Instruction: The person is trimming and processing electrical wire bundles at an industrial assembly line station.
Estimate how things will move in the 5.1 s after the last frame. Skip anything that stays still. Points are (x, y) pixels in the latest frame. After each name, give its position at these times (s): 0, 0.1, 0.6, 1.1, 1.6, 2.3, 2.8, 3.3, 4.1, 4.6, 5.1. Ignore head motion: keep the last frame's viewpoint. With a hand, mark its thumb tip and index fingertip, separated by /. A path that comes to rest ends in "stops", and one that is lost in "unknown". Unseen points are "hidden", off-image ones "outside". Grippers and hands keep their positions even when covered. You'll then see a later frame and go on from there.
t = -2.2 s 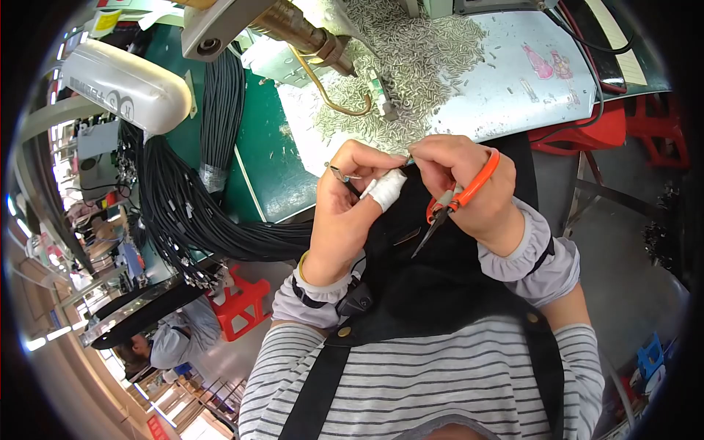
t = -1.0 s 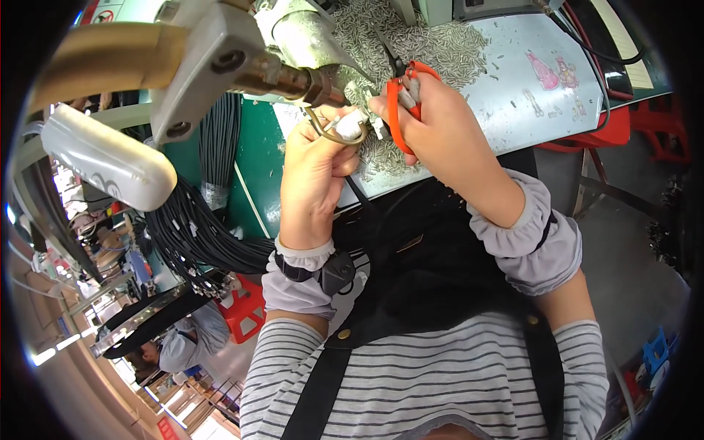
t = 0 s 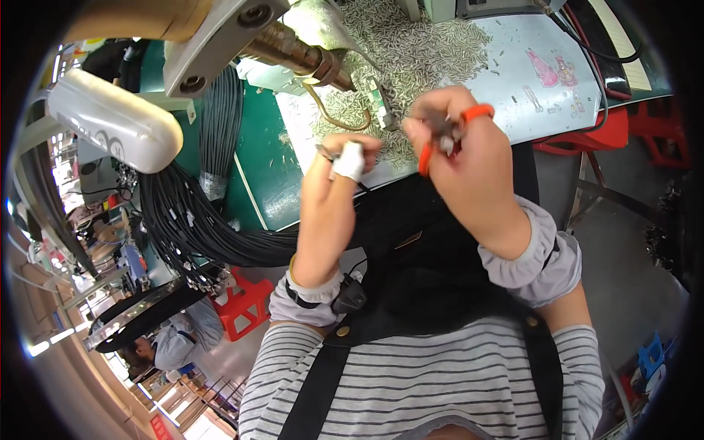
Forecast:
orange-handled scissors: (447, 132) (417, 181) (450, 151) (437, 224) (440, 222) (456, 209) (421, 203) (413, 82) (399, 87) (434, 162) (533, 78)
black cable with metal connector: (328, 155) (337, 159) (385, 182) (388, 188) (400, 186) (378, 188) (369, 189) (353, 190) (342, 188) (350, 157) hidden
left hand: (367, 160)/(373, 143) (374, 177)/(383, 160) (392, 186)/(383, 158) (373, 194)/(377, 172) (389, 204)/(382, 182) (388, 203)/(374, 178) (378, 199)/(366, 175) (347, 110)/(349, 102) (346, 116)/(349, 110) (339, 167)/(351, 159) (233, 207)/(210, 206)
right hand: (403, 128)/(413, 117) (397, 153)/(405, 140) (415, 150)/(419, 166) (403, 174)/(390, 161) (419, 180)/(413, 175) (401, 196)/(404, 174) (402, 211)/(431, 208) (390, 93)/(400, 106) (380, 104)/(388, 103) (408, 159)/(402, 155) (546, 84)/(528, 50)

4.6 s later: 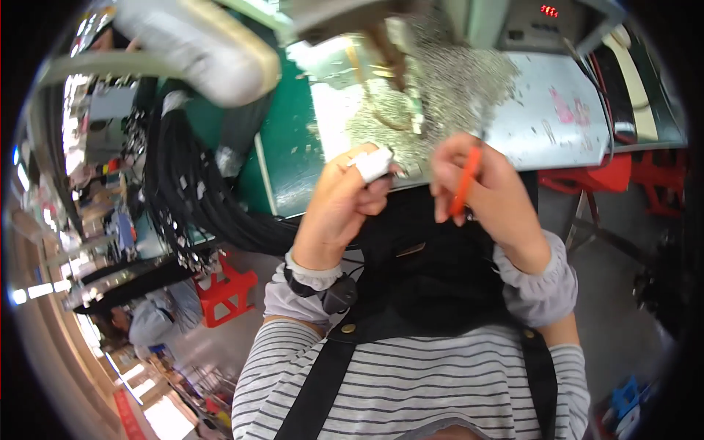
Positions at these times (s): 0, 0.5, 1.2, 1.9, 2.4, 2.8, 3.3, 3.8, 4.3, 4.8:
orange-handled scissors: (469, 174) (557, 119) (543, 96) (547, 117) stops
taped bundle of black cables: (189, 187) (189, 187) (206, 178) (216, 170) (155, 248) (91, 296) (135, 224) (137, 208) (139, 211) (121, 258)
long wrapped bundle of black cables: (240, 132) (240, 132) (240, 132) (240, 132) (240, 132) (240, 132) (240, 132) (203, 180) (200, 183) (220, 179)
left hand: (377, 163)/(389, 159) (255, 184)/(232, 177) (221, 195)/(206, 203) (183, 120)/(202, 122) (259, 215)/(228, 214) (117, 267)/(113, 261) (180, 177)/(150, 185) (162, 191)/(142, 181) (159, 187)/(137, 191) (266, 134)/(240, 121)
right hand: (442, 169)/(436, 164) (566, 127)/(556, 95) (563, 108)/(566, 98) (205, 80)/(224, 92) (138, 170)/(150, 168) (86, 277)/(79, 262) (199, 182)/(183, 168) (200, 193)/(180, 160) (200, 189)/(182, 153) (264, 238)/(244, 224)

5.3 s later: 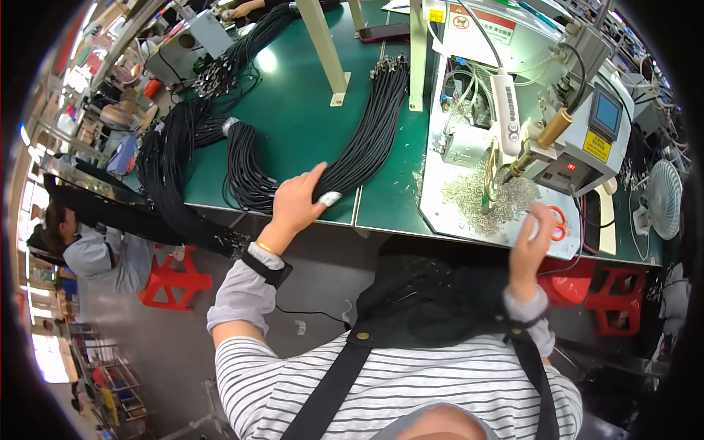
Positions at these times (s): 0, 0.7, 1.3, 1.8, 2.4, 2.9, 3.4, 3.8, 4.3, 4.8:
orange-handled scissors: (556, 223) (515, 275) (339, 222) (353, 195) (341, 200) (342, 201) (332, 202) (328, 202) (325, 205) (321, 207)
long wrapped bundle of black cables: (288, 192) (290, 193) (283, 196) (289, 199) (289, 200) (281, 199) stops
left hand: (331, 196)/(322, 168) (312, 192)/(305, 175) (268, 198)/(263, 184) (272, 171)/(270, 164) (268, 169)/(270, 163) (265, 164)/(269, 163) unknown
right hand: (531, 219)/(531, 207) (509, 271)/(521, 254) (343, 227)/(348, 206) (364, 199)/(365, 183) (353, 200)/(352, 186) (356, 201)/(355, 187) (345, 201)/(342, 188) (342, 202)/(341, 190) unknown

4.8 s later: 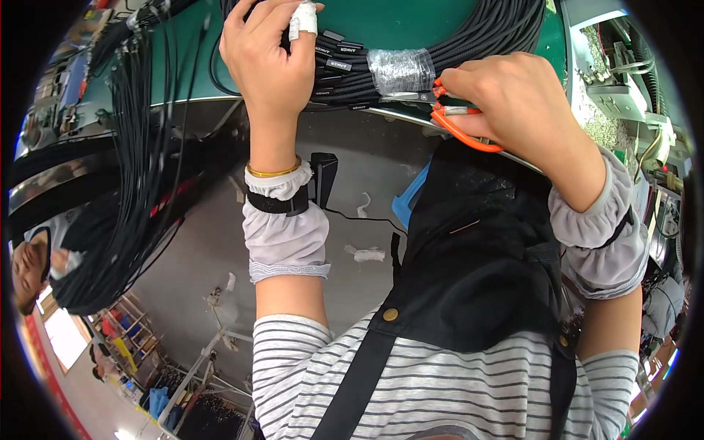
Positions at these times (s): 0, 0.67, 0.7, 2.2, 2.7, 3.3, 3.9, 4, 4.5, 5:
orange-handled scissors: (443, 107) (447, 190) (448, 197) (543, 201) (453, 62) (469, 46) (525, 86) (520, 99) (552, 128) (542, 226)
long wrapped bundle of black cables: (350, 77) (395, 73) (395, 73) (395, 73) (354, 74) (393, 65) (473, 88) (480, 87) (635, 120) (547, 97)
clear plastic wrap band: (400, 71) (402, 28) (409, 28) hidden hidden hidden hidden hidden hidden hidden
left hand: (315, 6)/(322, 5) (342, 29)/(344, 2) (363, 37)/(369, 3) (222, 70)/(193, 85) outside outside outside outside outside (543, 42)/(502, 7)
right hand: (453, 112)/(468, 90) (447, 197)/(466, 167) (450, 208)/(468, 178) (514, 193)/(515, 181) (416, 78)/(440, 54) (453, 38)/(476, 32) (511, 65)/(523, 66) (500, 82)/(511, 79) (522, 100)/(534, 105) (519, 227)/(528, 226)

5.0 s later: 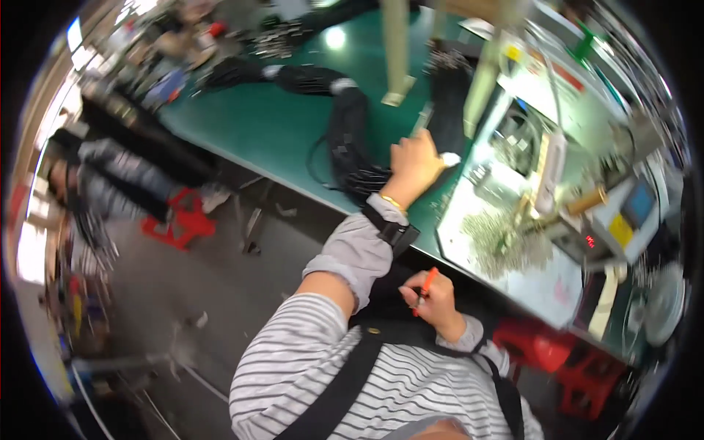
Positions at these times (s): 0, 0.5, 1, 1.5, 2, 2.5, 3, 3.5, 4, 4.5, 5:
orange-handled scissors: (424, 293) (451, 296) (426, 294) (425, 279) (442, 210) (441, 164) (432, 136) (353, 157) (385, 228) (519, 327) (539, 413)
long wrapped bundle of black cables: (368, 181) (375, 191) (369, 168) (353, 147) (380, 173) stops
handful of black cables with connectors: hidden hidden hidden hidden (423, 130) (417, 137) (369, 35) (301, 133) (323, 135) (449, 250) (529, 346)
left hand: (453, 164)/(424, 144) (451, 156)/(418, 138) (444, 131)/(433, 128) (429, 125)/(423, 111) (432, 114)/(435, 116) (437, 103)/(438, 112) (344, 32)/(361, 48) (275, 86)/(295, 77) (308, 76)/(320, 70) (449, 274)/(458, 264) (521, 347)/(543, 342)
right hand: (401, 290)/(410, 290) (433, 303)/(440, 305) (413, 297)/(423, 294) (405, 274)/(412, 276) (436, 185)/(429, 186) (444, 139)/(435, 136) (427, 133)/(432, 132) (344, 137)/(346, 135) (366, 216)/(369, 206) (511, 291)/(516, 275) (549, 397)/(569, 361)

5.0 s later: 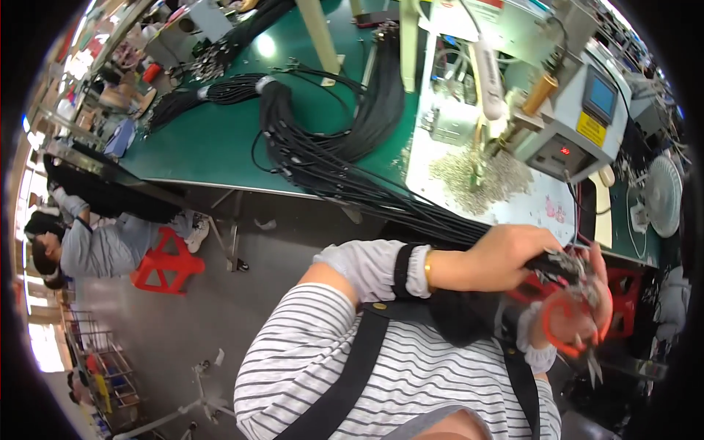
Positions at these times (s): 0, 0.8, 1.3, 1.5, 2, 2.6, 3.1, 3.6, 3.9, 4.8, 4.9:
orange-handled scissors: (577, 328) (462, 260) (500, 237) (497, 246) (504, 257) (448, 238) (401, 223) (356, 161) (358, 157) (437, 240) (438, 254)
long wrapped bundle of black cables: (313, 148) (313, 148) (313, 148) (313, 148) (313, 148) (313, 148) (296, 157) (302, 143) (311, 149) (342, 136) (342, 136)
handful of black cables with connectors: (539, 262) (386, 241) (454, 221) (451, 211) (443, 212) (485, 258) (366, 186) (332, 128) (338, 121) (433, 189) (443, 200)
left hand: (531, 266)/(551, 253) (465, 244)/(470, 228) (468, 232)/(468, 229) (460, 226)/(460, 220) (459, 229)/(458, 220) (501, 275)/(515, 241) (242, 90)/(248, 96) (262, 52)/(282, 59) (281, 44)/(287, 57) (458, 234)/(467, 204) (469, 229)/(478, 209)
right hand: (582, 307)/(586, 264) (455, 263)/(464, 216) (483, 226)/(480, 213) (488, 221)/(486, 220) (486, 227)/(493, 217) (492, 275)/(489, 240) (388, 225)/(390, 203) (349, 164)/(353, 149) (352, 161)/(359, 149) (411, 231)/(417, 220) (419, 235)/(428, 222)

